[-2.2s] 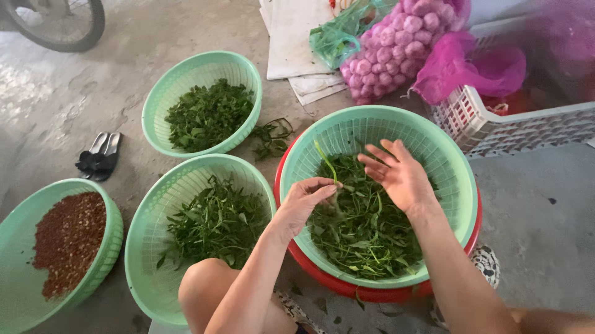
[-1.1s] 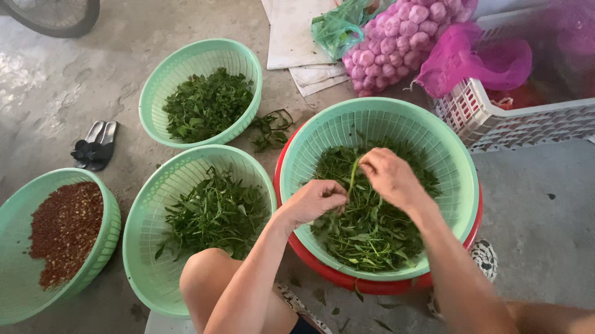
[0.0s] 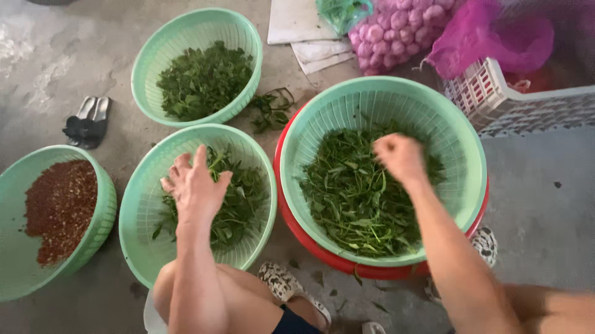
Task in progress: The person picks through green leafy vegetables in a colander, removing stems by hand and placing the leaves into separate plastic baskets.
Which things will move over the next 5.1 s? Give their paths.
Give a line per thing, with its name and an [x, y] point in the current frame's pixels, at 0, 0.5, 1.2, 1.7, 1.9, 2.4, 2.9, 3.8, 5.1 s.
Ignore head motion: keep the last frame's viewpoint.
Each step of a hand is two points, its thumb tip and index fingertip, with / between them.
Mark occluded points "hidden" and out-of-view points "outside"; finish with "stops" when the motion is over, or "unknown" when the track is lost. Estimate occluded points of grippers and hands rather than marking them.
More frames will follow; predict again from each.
thin green vegetable stem: hidden hidden [343, 169] [333, 175] [344, 170] [318, 166] [332, 172] [336, 161] hidden
left hand: [232, 173]/[206, 147] [269, 179]/[255, 156] [330, 178]/[338, 160] [321, 182]/[325, 176] [318, 178]/[321, 176] [297, 173]/[300, 172] [315, 174]/[316, 174] [330, 170]/[330, 164] [275, 169]/[271, 148]
right hand: [386, 145]/[384, 147] [375, 178]/[379, 177] [352, 171]/[348, 167] [340, 180]/[343, 178] [365, 167]/[364, 170] [406, 151]/[408, 127] [349, 175]/[348, 170] [340, 174]/[337, 164] [350, 164]/[351, 160]

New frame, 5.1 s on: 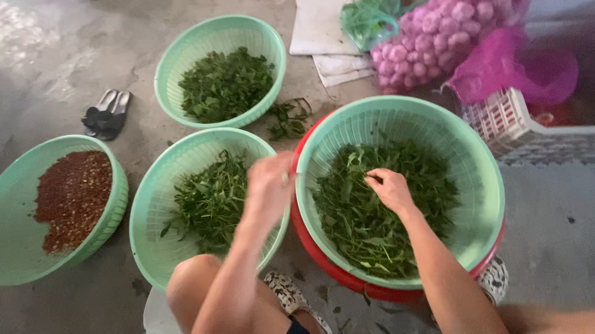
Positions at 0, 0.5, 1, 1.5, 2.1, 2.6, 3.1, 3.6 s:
green stem with pale buds: hidden hidden hidden [406, 175] [383, 176] [410, 171] [384, 175] [405, 179]
left hand: [299, 177]/[298, 156] [365, 185]/[373, 177] [329, 166]/[345, 166] [362, 167]/[365, 163] [369, 168]/[373, 167] [287, 161]/[282, 145] [368, 189]/[371, 178] [366, 189]/[366, 181]
right hand: [368, 179]/[370, 175] [384, 184]/[385, 181] [407, 183]/[406, 188] [419, 167]/[412, 173] [386, 186]/[383, 188] [422, 159]/[403, 166] [388, 180]/[381, 175] [427, 160]/[430, 156]

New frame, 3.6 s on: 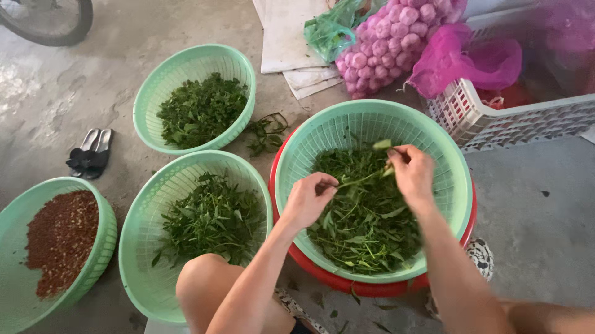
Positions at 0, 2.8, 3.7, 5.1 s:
left hand: [333, 189]/[333, 181] [302, 180]/[307, 177] [238, 200]/[216, 182] [340, 167]/[339, 165]
right hand: [388, 155]/[391, 150] [386, 154]/[387, 147] [354, 217]/[358, 185] [416, 143]/[401, 139]

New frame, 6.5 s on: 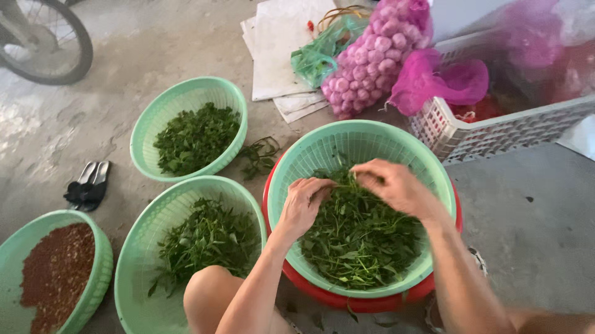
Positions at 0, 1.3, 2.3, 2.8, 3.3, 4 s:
small sprig with yellowed leaf: hidden hidden hidden hidden [375, 165] [286, 149]
left hand: [328, 189]/[334, 182] [324, 193]/[321, 191] [310, 247]/[310, 224] [320, 197]/[323, 182] [317, 180]/[318, 175] [332, 195]/[332, 188]
right hand: [364, 181]/[358, 173] [359, 176]/[359, 163] [347, 230]/[337, 222] [334, 196]/[331, 187] [379, 167]/[374, 162] [345, 192]/[337, 182]

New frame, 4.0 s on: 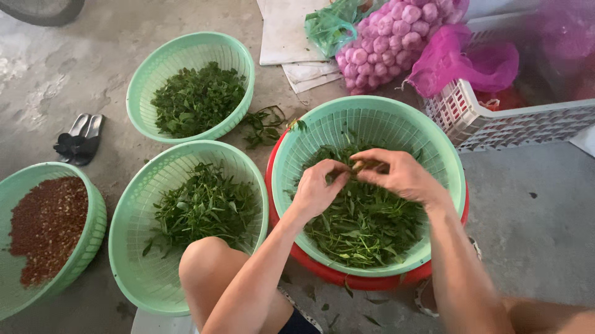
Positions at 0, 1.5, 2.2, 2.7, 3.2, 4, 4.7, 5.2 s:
long leafy green stem: hidden hidden hidden hidden [346, 153] [334, 167] [301, 152] [283, 145]
left hand: [346, 175]/[346, 168] [312, 179]/[312, 181] [274, 178]/[274, 174] [234, 187]/[216, 168] [349, 183]/[355, 161] [331, 159]/[328, 163] [280, 138]/[286, 140] [286, 139]/[290, 142]
right hand: [361, 174]/[353, 162] [381, 154]/[382, 149] [326, 156]/[321, 159] [349, 177]/[351, 172] [358, 164]/[358, 159] [339, 171]/[340, 167] [367, 158]/[365, 145] [367, 146]/[362, 149]

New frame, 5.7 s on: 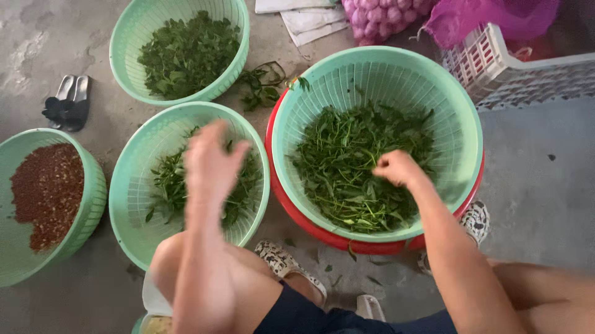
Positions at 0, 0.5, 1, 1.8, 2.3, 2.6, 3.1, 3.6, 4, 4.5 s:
curved green vegetable stem: hidden [361, 140] [323, 169] [331, 148] [331, 148] hidden hidden hidden hidden hidden
leafy green sprig: hidden hidden hidden hidden hidden hidden [373, 151] [377, 133] [385, 121] [366, 133]
left hand: [250, 148]/[226, 126] [360, 165]/[357, 158] [321, 168]/[323, 166] [313, 151]/[315, 149] [312, 150]/[312, 146] [242, 158]/[243, 141] [291, 155]/[283, 136] [353, 157]/[351, 141] [343, 147]/[336, 132] [354, 148]/[351, 141]
right hand: [372, 171]/[379, 172] [365, 153]/[364, 154] [424, 122]/[427, 113] [352, 156]/[351, 150] [354, 150]/[351, 148] [399, 125]/[395, 113] [375, 149]/[373, 144] [400, 116]/[394, 114] [418, 110]/[411, 108] [369, 137]/[368, 133]

